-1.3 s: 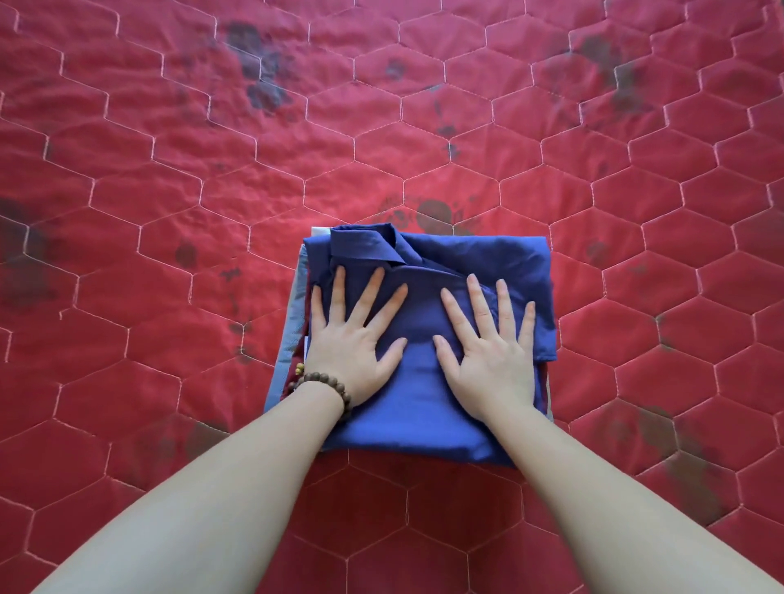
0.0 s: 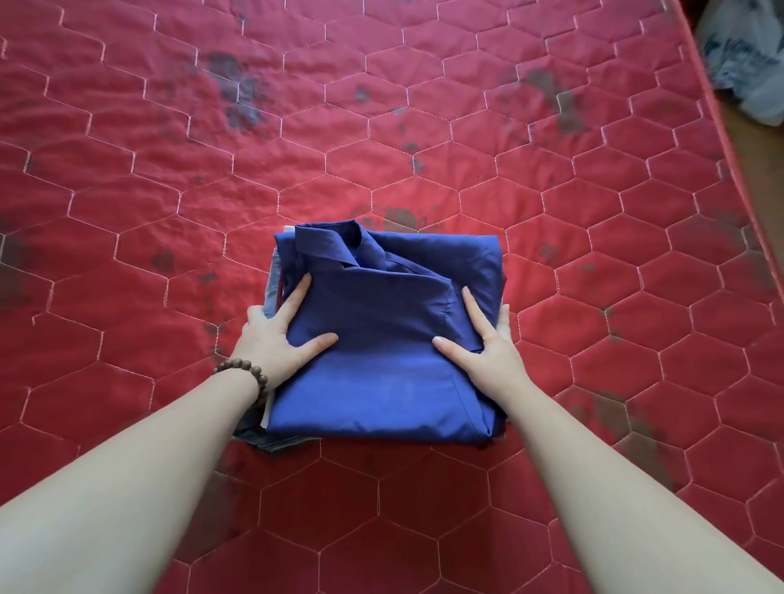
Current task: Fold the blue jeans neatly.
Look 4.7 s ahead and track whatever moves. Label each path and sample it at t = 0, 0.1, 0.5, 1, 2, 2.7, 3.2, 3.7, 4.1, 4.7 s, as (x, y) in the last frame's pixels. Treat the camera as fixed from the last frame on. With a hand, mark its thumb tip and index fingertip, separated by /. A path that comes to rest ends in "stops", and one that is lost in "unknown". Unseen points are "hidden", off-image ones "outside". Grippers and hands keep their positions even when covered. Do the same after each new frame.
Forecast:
stack of folded clothes with blue shirt on top: (385, 336) (384, 336) (394, 355) (396, 378) hidden hidden outside outside outside outside
left hand: (336, 333)/(304, 273) (334, 337)/(307, 273) (336, 363)/(308, 298) (336, 395)/(300, 328) unknown
right hand: (430, 342)/(462, 286) (431, 344)/(462, 286) (441, 353)/(468, 291) (444, 369)/(464, 301) unknown

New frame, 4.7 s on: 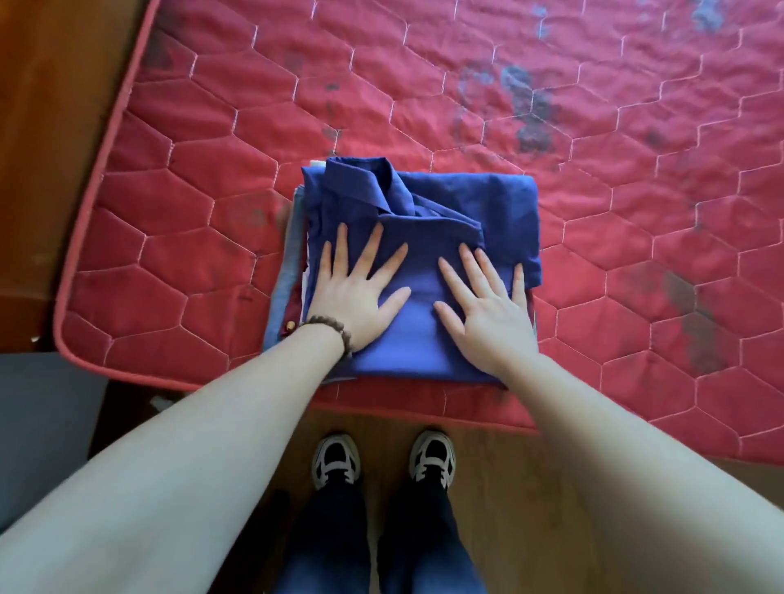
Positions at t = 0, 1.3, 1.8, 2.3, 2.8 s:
stack of folded clothes with blue shirt on top: (416, 276) (417, 295) (416, 332) stops
left hand: (404, 291)/(400, 245) (321, 365)/(363, 329) (398, 369)/(395, 325) (389, 304)/(387, 267) (393, 261)/(400, 220)
right hand: (437, 304)/(444, 260) (483, 410)/(459, 349) (441, 372)/(445, 330) (434, 318)/(446, 278) (459, 272)/(482, 239)

